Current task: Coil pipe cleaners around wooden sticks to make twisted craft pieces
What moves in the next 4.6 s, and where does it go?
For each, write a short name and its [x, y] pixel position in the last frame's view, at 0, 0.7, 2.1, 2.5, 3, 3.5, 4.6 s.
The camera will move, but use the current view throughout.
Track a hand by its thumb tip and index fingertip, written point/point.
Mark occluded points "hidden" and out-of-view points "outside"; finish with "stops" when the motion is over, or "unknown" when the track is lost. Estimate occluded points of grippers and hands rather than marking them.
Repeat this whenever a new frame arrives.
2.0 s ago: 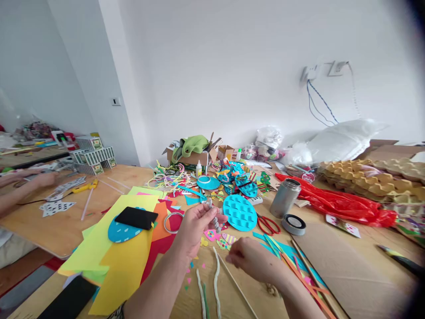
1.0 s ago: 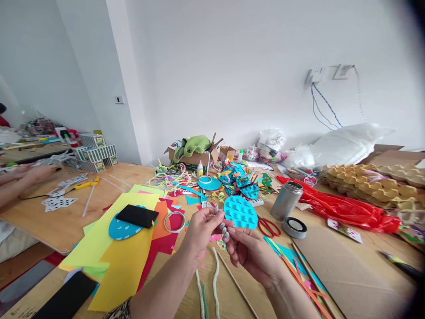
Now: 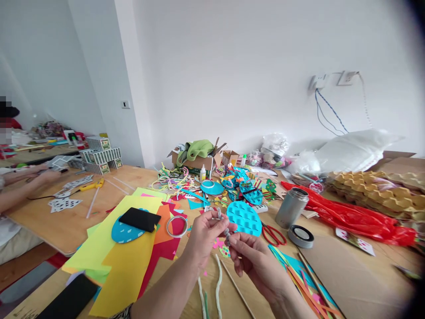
grey coiled pipe cleaner: [224, 229] [222, 226] [215, 226] [219, 223] [222, 239] [225, 262] [225, 239]
left hand: [230, 218]/[228, 218] [227, 215]/[227, 220] [212, 206]/[213, 212] [212, 205]/[217, 208] [229, 221]/[228, 223] [247, 243]/[244, 249] [229, 221]/[229, 224]
right hand: [230, 237]/[231, 248] [224, 238]/[227, 247] [220, 241]/[221, 250] [225, 237]/[225, 245] [238, 230]/[234, 229] [237, 232]/[239, 246] [241, 230]/[235, 231]

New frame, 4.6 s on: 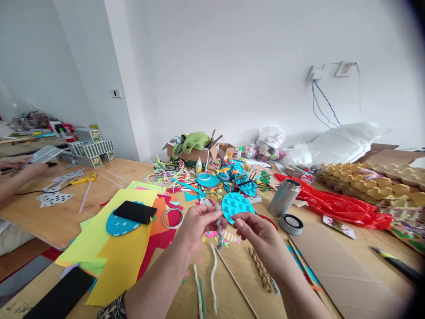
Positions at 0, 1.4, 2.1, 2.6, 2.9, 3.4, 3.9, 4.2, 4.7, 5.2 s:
grey coiled pipe cleaner: [220, 229] [228, 223] [237, 247] [237, 248] [237, 248] [236, 245] [237, 249] [235, 252] [225, 217] [226, 217]
left hand: [224, 212]/[224, 215] [228, 220]/[228, 223] [229, 220]/[231, 218] [227, 222]/[232, 223] [228, 223]/[233, 226] [229, 222]/[235, 222] [228, 222]/[235, 223] [228, 222]/[234, 230] [232, 225]/[231, 230] [231, 218]/[229, 221]
right hand: [236, 220]/[230, 222] [232, 221]/[228, 218] [233, 221]/[230, 227] [233, 222]/[229, 226] [233, 223]/[229, 227] [234, 223]/[231, 228] [233, 223]/[230, 230] [233, 222]/[231, 233] [231, 224]/[227, 226] [229, 224]/[226, 233]

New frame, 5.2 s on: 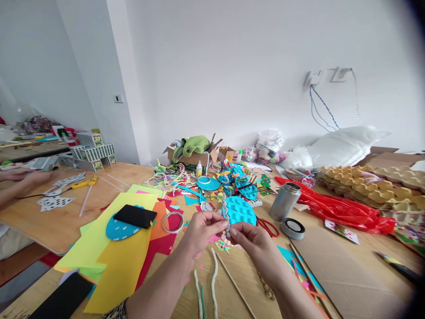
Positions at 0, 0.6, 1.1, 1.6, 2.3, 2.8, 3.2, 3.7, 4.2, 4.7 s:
grey coiled pipe cleaner: [226, 221] [227, 217] hidden hidden [277, 279] [277, 279] [277, 279] [277, 279] [277, 279] hidden
white pipe cleaner: [199, 297] [199, 297] [199, 297] [199, 297] [199, 297] [199, 297] [199, 297] [199, 297] outside [214, 242]
left hand: [232, 222]/[229, 225] [230, 222]/[228, 226] [226, 218]/[225, 210] [226, 218]/[225, 211] [226, 217]/[226, 212] [222, 216]/[224, 210] [220, 216]/[222, 209] [222, 219]/[225, 215] [220, 218]/[225, 214] [227, 221]/[226, 231]
right hand: [230, 228]/[226, 237] [225, 231]/[227, 244] [278, 253]/[284, 270] [292, 293]/[292, 299] [293, 282]/[299, 300] outside outside outside outside [231, 249]/[231, 263]

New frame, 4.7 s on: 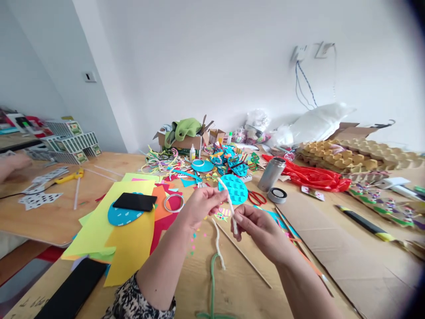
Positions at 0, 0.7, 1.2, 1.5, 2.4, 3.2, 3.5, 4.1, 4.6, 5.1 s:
white pipe cleaner: [230, 205] [220, 197] [216, 201] [217, 205] [232, 213] [233, 196] [235, 193] [264, 244] [275, 242] [264, 249]
thin wooden stick: [243, 254] [243, 254] [243, 254] [244, 254] [249, 239] [248, 198] [245, 194] [238, 184] [245, 188] [248, 201]
left hand: [229, 192]/[228, 202] [218, 183]/[216, 186] [210, 180]/[208, 180] [211, 180]/[209, 181] [231, 195]/[231, 195] [207, 186]/[207, 184] [206, 185]/[207, 182] [196, 180]/[199, 177] [206, 184]/[212, 183] [246, 206]/[251, 203]
right hand: [234, 214]/[235, 225] [229, 216]/[235, 226] [229, 234]/[232, 236] [236, 240]/[233, 241] [240, 209]/[241, 216] [242, 209]/[248, 199] [254, 199]/[252, 198] [257, 196]/[258, 201] [270, 192]/[266, 196] [247, 203]/[245, 207]

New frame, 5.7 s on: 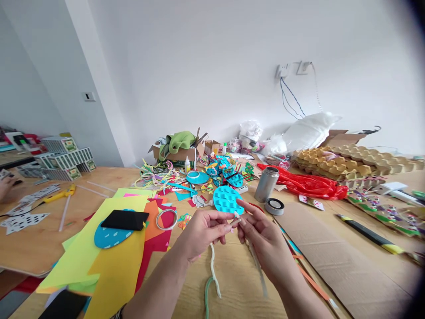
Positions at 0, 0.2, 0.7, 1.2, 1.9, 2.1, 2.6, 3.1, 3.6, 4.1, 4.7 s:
white pipe cleaner: [254, 256] [255, 256] [255, 260] [240, 233] [245, 242] [246, 246] [246, 246] [245, 247] [238, 232] [245, 250] [234, 224]
thin wooden stick: [229, 223] [228, 224] [228, 225] [223, 229] [197, 232] [197, 233] [196, 233] [196, 234] [224, 231] [223, 231] [225, 235]
left hand: [235, 226]/[238, 217] [234, 222]/[238, 216] [235, 225]/[238, 219] [232, 223]/[238, 221] [230, 224]/[242, 220] [229, 221]/[240, 217] [227, 222]/[239, 215] [231, 220]/[237, 219] [234, 219]/[232, 222] [232, 216]/[232, 222] [234, 219]/[234, 223]
right hand: [240, 217]/[236, 201] [237, 219]/[233, 207] [235, 219]/[234, 217] [233, 220]/[232, 225] [235, 218]/[233, 225] [236, 218]/[234, 225] [238, 217]/[234, 224] [236, 219]/[235, 227] [233, 222]/[233, 230] [233, 222]/[231, 229] [233, 222]/[233, 233]

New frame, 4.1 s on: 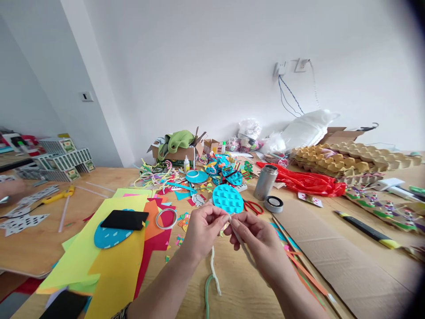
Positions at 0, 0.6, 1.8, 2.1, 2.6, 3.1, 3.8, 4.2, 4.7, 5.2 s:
white pipe cleaner: [244, 247] [233, 222] [235, 222] [237, 222] stops
thin wooden stick: [222, 229] [224, 233] [222, 248] [212, 256] [229, 226] [214, 230] [193, 237] [230, 222] [221, 231] [212, 239]
left hand: [230, 214]/[231, 220] [233, 217]/[233, 221] [235, 221]/[238, 223] [237, 220]/[239, 223] [237, 219]/[237, 222] [236, 221]/[237, 224] [232, 226]/[240, 223] [238, 221]/[245, 221] [239, 222]/[248, 222] [236, 223]/[242, 222]
right hand: [232, 220]/[230, 227] [232, 220]/[232, 230] [237, 226]/[236, 233] [237, 222]/[239, 234] [236, 220]/[237, 230] [235, 222]/[237, 234] [241, 214]/[238, 230] [238, 217]/[236, 231] stops

